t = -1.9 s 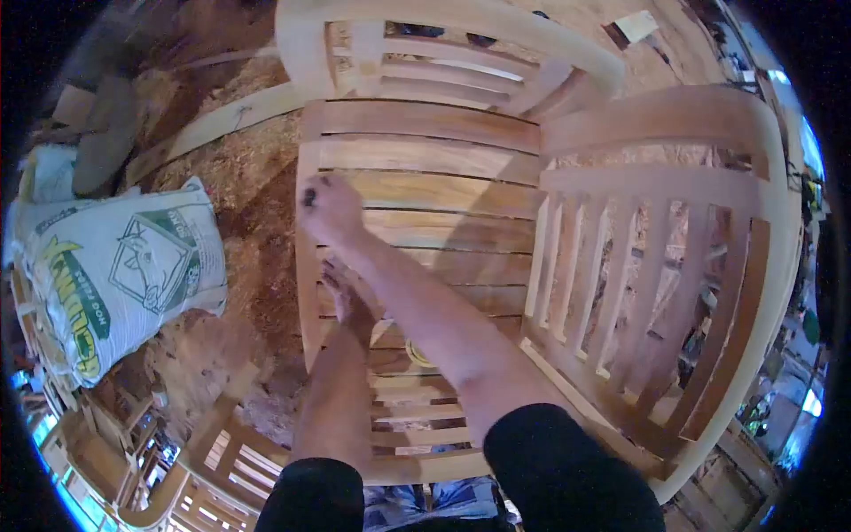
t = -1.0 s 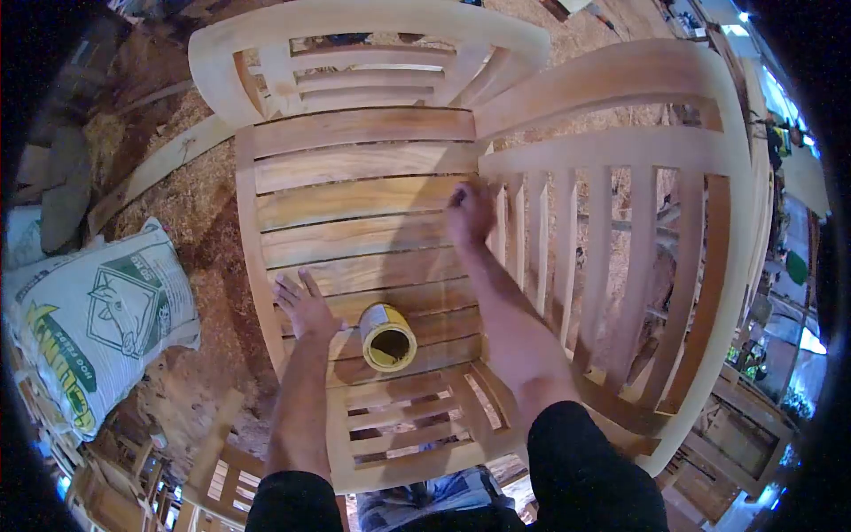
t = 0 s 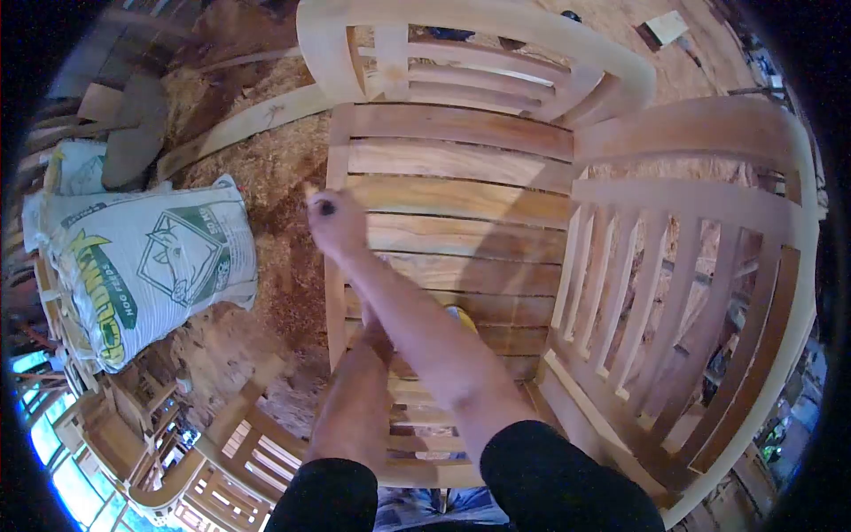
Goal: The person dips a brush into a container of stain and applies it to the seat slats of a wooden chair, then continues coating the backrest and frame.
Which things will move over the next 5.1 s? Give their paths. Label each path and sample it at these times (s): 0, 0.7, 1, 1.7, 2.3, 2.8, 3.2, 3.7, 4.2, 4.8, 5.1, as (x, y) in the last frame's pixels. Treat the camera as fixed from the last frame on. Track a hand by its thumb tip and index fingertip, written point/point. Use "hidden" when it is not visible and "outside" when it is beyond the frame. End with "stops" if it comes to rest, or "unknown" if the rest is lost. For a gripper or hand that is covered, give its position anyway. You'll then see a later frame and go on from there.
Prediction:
open yellow can of wood stain: (460, 318) (460, 318) (460, 318) (460, 318) (460, 318) (460, 318) (460, 318) (460, 318) (459, 334) (470, 342) (448, 342)
paintbrush with orange, black-tipped handle: (322, 203) (349, 159) (537, 174) (521, 185) (524, 168) (356, 131) (574, 135) (497, 198) (501, 389) (473, 374) (473, 369)
left hand: (398, 299)/(381, 259) (401, 302)/(382, 259) (408, 312)/(378, 258) stops
right hand: (315, 205)/(317, 199) (344, 160)/(348, 154) (528, 166)/(527, 167) (523, 169)/(523, 170) (525, 165)/(524, 162) (344, 132)/(347, 131) (562, 133)/(564, 132) (521, 195)/(517, 195) (521, 401)/(526, 389) (481, 380)/(475, 368) (471, 371)/(473, 359)

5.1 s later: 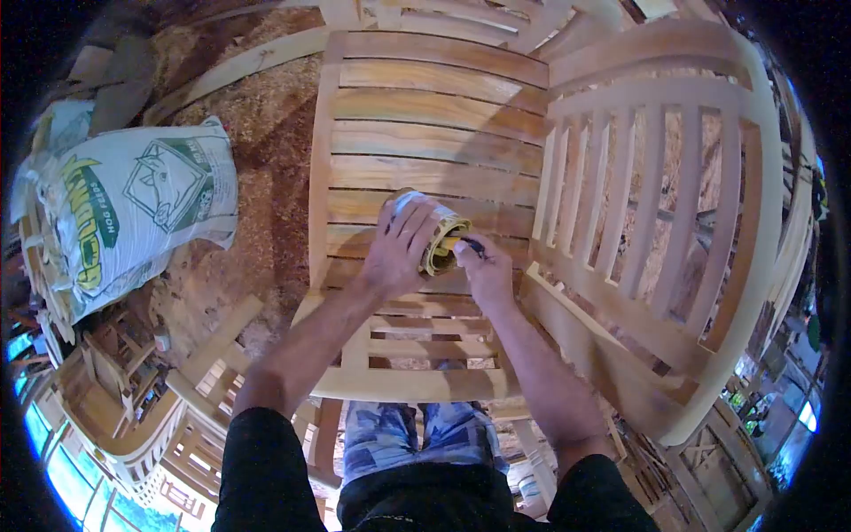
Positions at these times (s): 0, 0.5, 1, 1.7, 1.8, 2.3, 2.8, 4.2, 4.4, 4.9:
open yellow can of wood stain: (431, 231) (390, 235) (366, 254) (326, 348) (324, 350) (316, 348) (324, 355) (361, 341) (363, 340) (373, 332)
paintbrush with orange, black-tipped handle: (457, 245) (445, 240) (462, 238) (422, 175) (475, 185) (372, 172) (403, 185) (350, 154) (352, 164) (526, 188)
left hand: (434, 262)/(435, 214) (407, 258)/(368, 203) (387, 273)/(346, 223) (372, 368)/(300, 331) (373, 371)/(301, 334) (372, 371)/(292, 331) (383, 380)/(301, 335) (410, 371)/(331, 321) (404, 366)/(324, 322) (411, 367)/(333, 315)
right hand: (456, 244)/(457, 237) (501, 238)/(486, 235) (505, 226)/(488, 228) (429, 183)/(427, 178) (485, 188)/(484, 181) (378, 172)/(380, 167) (406, 188)/(414, 184) (340, 152)/(348, 152) (341, 163)/(346, 161) (528, 185)/(530, 185)

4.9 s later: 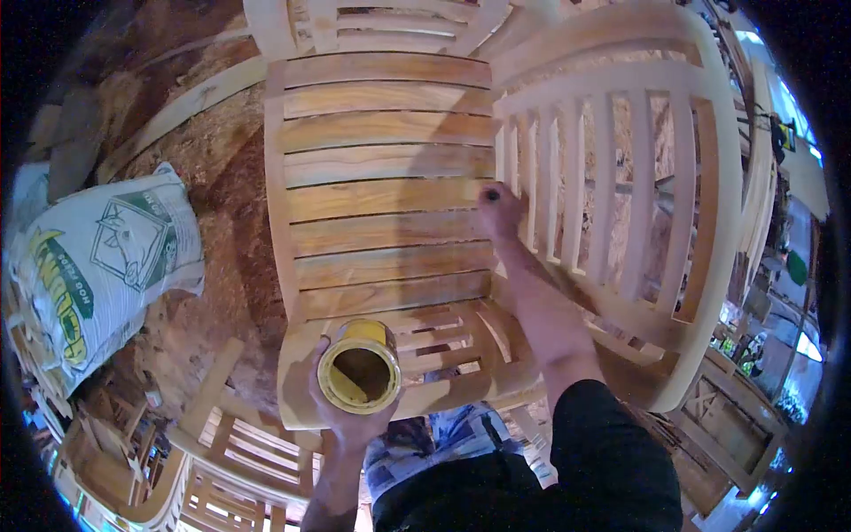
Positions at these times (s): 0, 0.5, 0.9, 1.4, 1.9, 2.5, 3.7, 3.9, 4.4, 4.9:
open yellow can of wood stain: (360, 368) (356, 376) (337, 382) (240, 348) (239, 361) (239, 347) (238, 386) (256, 394) (265, 399) (282, 392)
paintbrush with orange, black-tipped handle: (481, 193) (444, 206) (454, 207) (311, 332) (224, 359) (260, 354) (375, 260) (366, 250) (464, 234) (405, 231)
left hand: (401, 390)/(319, 356) (395, 396)/(314, 362) (381, 397)/(294, 366) (275, 358)/(197, 334) (273, 374)/(200, 340) (263, 356)/(205, 337) (265, 385)/(200, 382) (283, 396)/(219, 390) (294, 401)/(226, 392) (314, 401)/(243, 383)
right hand: (483, 190)/(485, 188) (447, 211)/(452, 207) (455, 210)/(458, 207) (366, 346)/(352, 303) (261, 386)/(232, 376) (260, 368)/(246, 347) (417, 249)/(407, 253) (377, 251)/(376, 244) (463, 239)/(465, 235) (412, 236)/(413, 232)

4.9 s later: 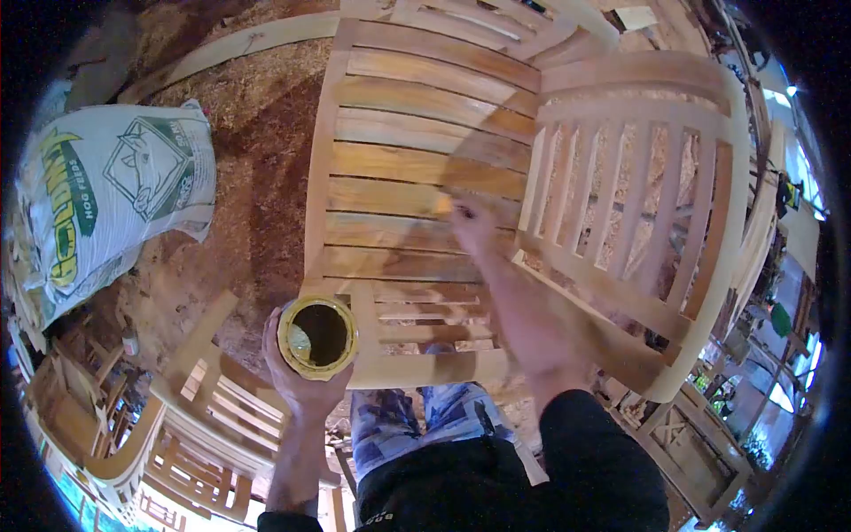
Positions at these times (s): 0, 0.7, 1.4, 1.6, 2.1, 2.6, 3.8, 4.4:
open yellow can of wood stain: (318, 335) (335, 331) (347, 325) (343, 332) (329, 327) (324, 329) (246, 423) outside
paintbrush with orange, black-tipped handle: (447, 203) (511, 227) (406, 212) (320, 201) (383, 230) (518, 247) (507, 263) hidden
left hand: (348, 350)/(276, 319) (364, 349)/(296, 311) (375, 341)/(307, 304) (373, 349)/(304, 312) (362, 345)/(290, 311) (356, 346)/(286, 310) (303, 420)/(163, 411) unknown
right hand: (453, 209)/(454, 205) (510, 222)/(513, 221) (396, 207)/(408, 210) (314, 200)/(323, 199) (386, 235)/(390, 228) (509, 247)/(516, 244) (542, 272)/(535, 264) unknown

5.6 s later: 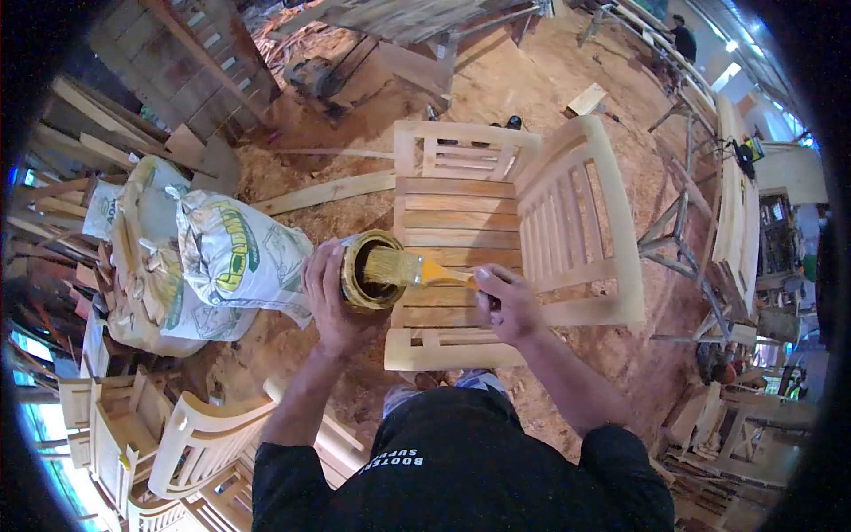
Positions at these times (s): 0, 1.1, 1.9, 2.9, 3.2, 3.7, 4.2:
open yellow can of wood stain: (368, 270) (455, 307) (542, 344) (526, 341) (522, 341) (518, 344) (531, 339)
paintbrush with orange, black-tipped handle: (428, 273) (638, 309) (661, 264) (635, 264) (645, 257) (643, 292) (612, 303)
left hand: (389, 294)/(342, 247) (470, 338)/(437, 281) (558, 362)/(524, 329) (547, 357)/(502, 328) (543, 357)/(495, 329) (539, 360)/(493, 332) (549, 359)/(507, 326)
right hand: (479, 268)/(475, 280) (662, 321)/(651, 315) (671, 265)/(666, 260) (645, 268)/(643, 263) (652, 256)/(648, 250) (651, 294)/(651, 292) (611, 308)/(608, 302)

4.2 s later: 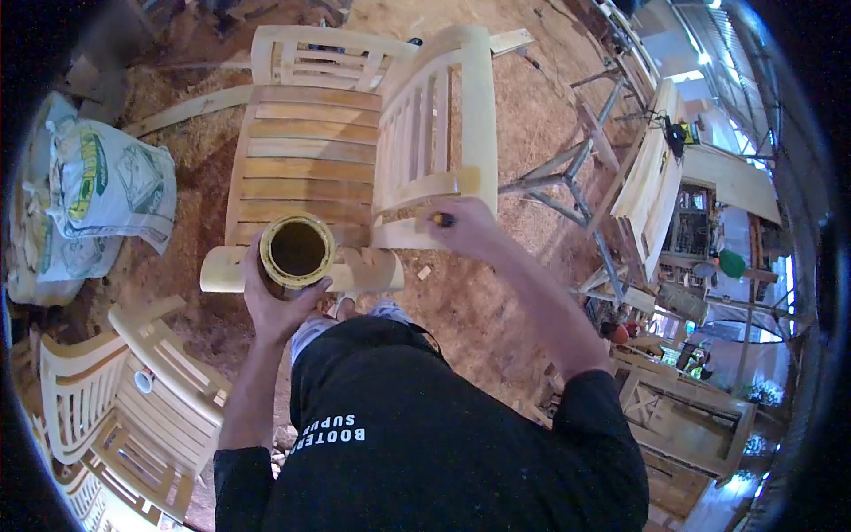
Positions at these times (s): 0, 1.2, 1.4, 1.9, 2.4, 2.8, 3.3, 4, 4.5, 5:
open yellow can of wood stain: (296, 253) (269, 263) (254, 277) (252, 273) (264, 244) (176, 205) (219, 203) (298, 247) (255, 190) (263, 186)
paintbrush with orange, black-tipped handle: (436, 219) (370, 223) (343, 242) (439, 189) (518, 206) (708, 214) (748, 328) (316, 316) (372, 217) (430, 197)
left hand: (323, 282)/(265, 234) (298, 287)/(237, 246) (287, 298)/(225, 262) (282, 297)/(222, 258) (310, 289)/(212, 207) (319, 276)/(71, 173) (332, 268)/(99, 148) (333, 296)/(248, 172) (309, 235)/(263, 210) (316, 217)/(194, 148)
right hand: (432, 226)/(431, 217) (381, 230)/(386, 225) (349, 243)/(353, 238) (428, 196)/(439, 190) (611, 198)/(587, 187) (784, 327)/(774, 260) (747, 481)/(801, 388) (336, 316)/(304, 292) (378, 200)/(361, 189) (548, 233)/(509, 218)

